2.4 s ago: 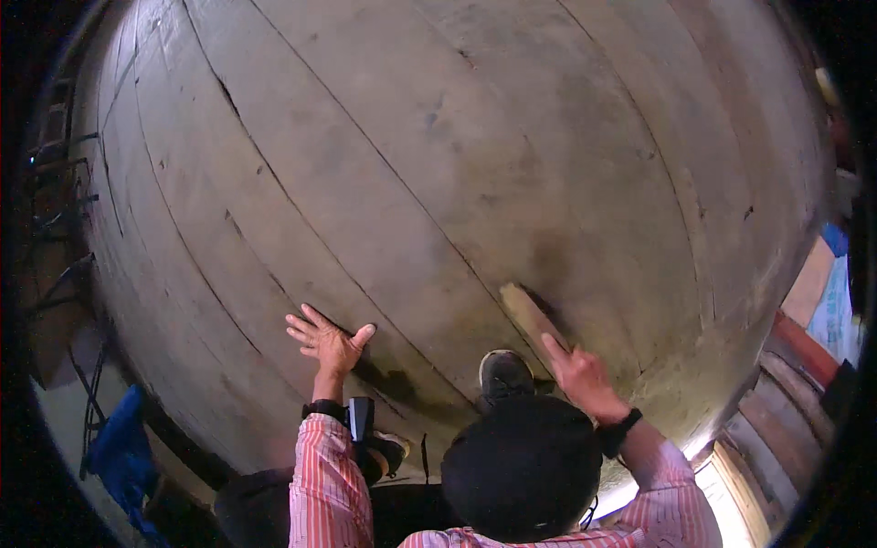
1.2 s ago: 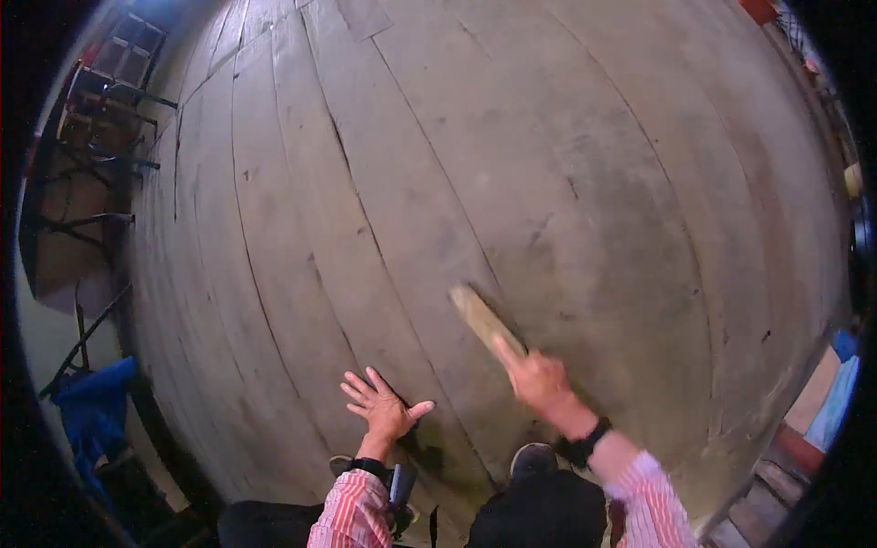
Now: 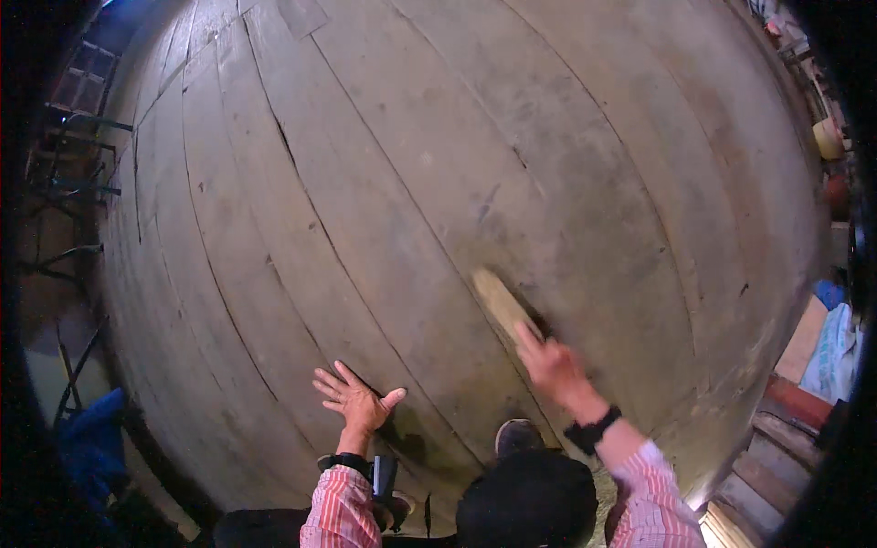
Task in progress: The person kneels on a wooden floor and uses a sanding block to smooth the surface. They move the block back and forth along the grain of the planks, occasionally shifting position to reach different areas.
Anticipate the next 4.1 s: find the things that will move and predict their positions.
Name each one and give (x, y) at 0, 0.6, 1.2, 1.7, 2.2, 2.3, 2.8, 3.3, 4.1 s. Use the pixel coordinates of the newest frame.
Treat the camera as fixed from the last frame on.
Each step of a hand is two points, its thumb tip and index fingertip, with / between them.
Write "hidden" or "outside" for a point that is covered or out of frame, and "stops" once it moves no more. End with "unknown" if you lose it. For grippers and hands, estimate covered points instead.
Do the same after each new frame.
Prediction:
wooden-handled wire brush: (511, 311) (452, 167) (482, 212) (479, 141) (616, 323) (611, 300) (543, 134) (611, 291) (550, 187)
right hand: (521, 350)/(519, 321) (459, 210)/(459, 175) (497, 261)/(494, 224) (485, 183)/(485, 146) (611, 358)/(623, 330) (605, 336)/(616, 307) (542, 168)/(545, 138) (605, 324)/(613, 292) (550, 228)/(556, 193)

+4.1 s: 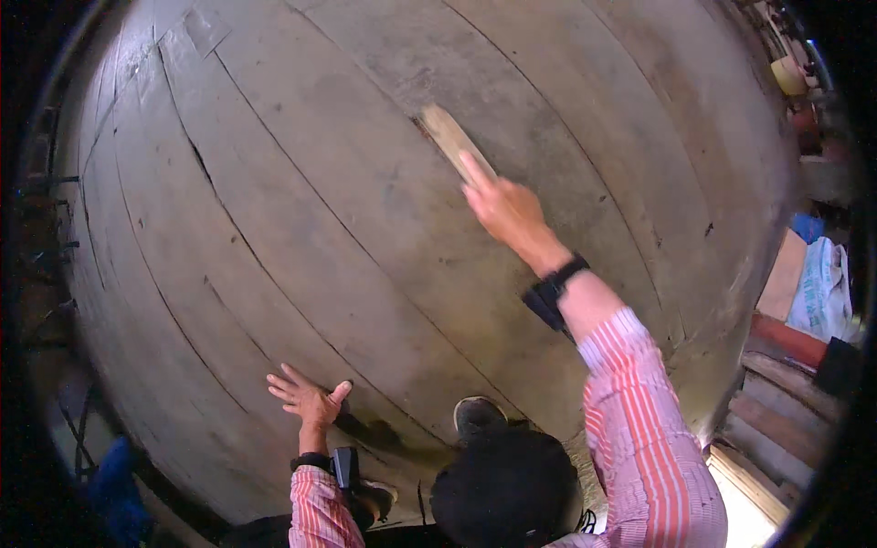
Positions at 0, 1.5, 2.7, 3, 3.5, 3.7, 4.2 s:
wooden-handled wire brush: (460, 149) (520, 208) (509, 110) (507, 101) (573, 251) (529, 127) (576, 202)
right hand: (467, 192)/(467, 154) (525, 248)/(527, 212) (513, 157)/(517, 124) (503, 137)/(510, 103) (571, 292)/(578, 258) (532, 168)/(538, 135) (571, 243)/(583, 208)

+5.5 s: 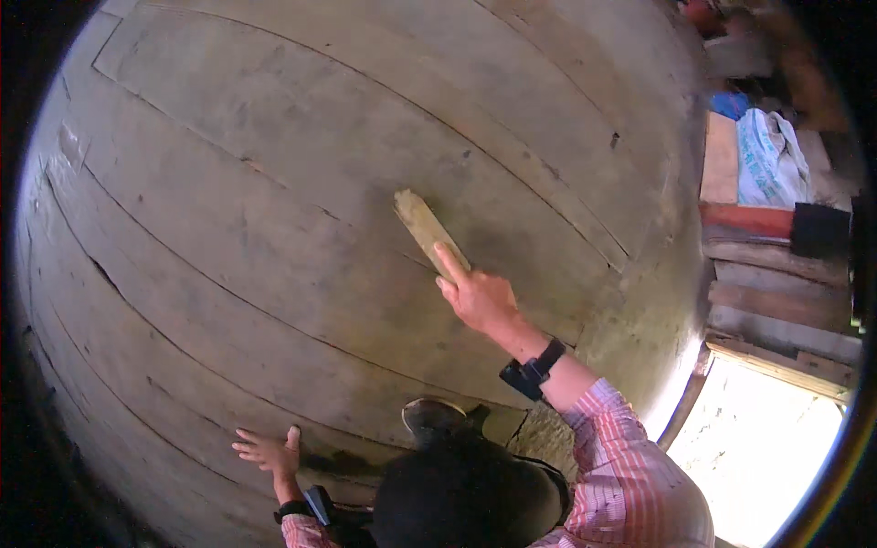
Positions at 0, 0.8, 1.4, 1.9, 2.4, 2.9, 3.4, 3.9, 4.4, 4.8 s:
wooden-handled wire brush: (434, 238) (403, 202) (445, 192) (443, 184) (432, 139) (476, 201) (394, 111) (492, 200) (463, 146) (516, 247)
left hand: (294, 429)/(235, 432) (295, 417)/(241, 420) (307, 399)/(239, 395) (338, 394)/(263, 382) unknown
right hand: (439, 283)/(439, 238) (409, 244)/(408, 204) (440, 231)/(456, 195) (447, 223)/(448, 185) (433, 175)/(437, 137) (481, 238)/(482, 201) (393, 147)/(397, 112) (493, 239)/(497, 202) (456, 181)/(466, 144) (509, 279)/(519, 244)

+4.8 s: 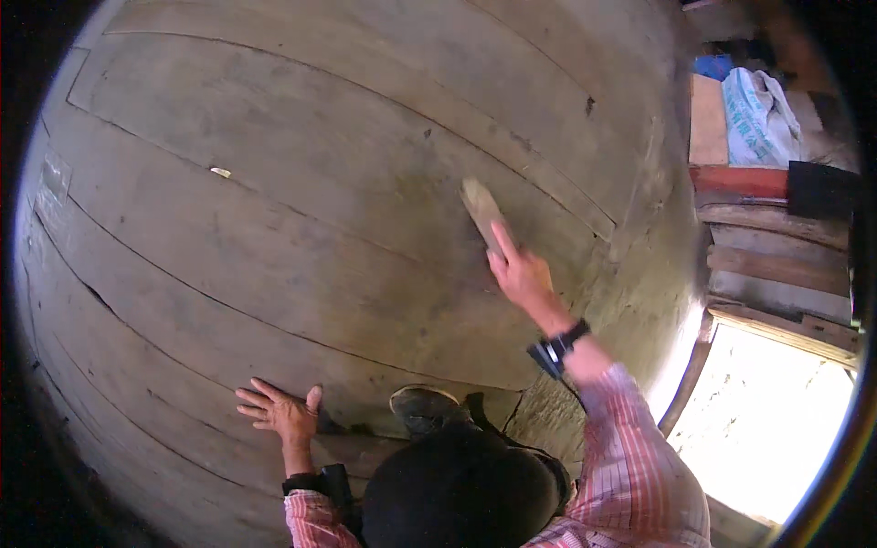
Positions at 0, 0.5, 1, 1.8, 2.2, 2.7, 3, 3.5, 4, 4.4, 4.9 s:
wooden-handled wire brush: (492, 223) (456, 138) (484, 184) (501, 219) (486, 144) (470, 267) (472, 286) (479, 310) (498, 306) (503, 294) (482, 299)
right hand: (488, 257)/(495, 220) (448, 174)/(460, 136) (476, 219)/(488, 184) (495, 253)/(507, 217) (472, 165)/(488, 132) (475, 268)/(463, 249) (477, 317)/(466, 261) (502, 350)/(477, 297) (550, 317)/(523, 297) (559, 314)/(541, 297) (522, 330)/(511, 313)

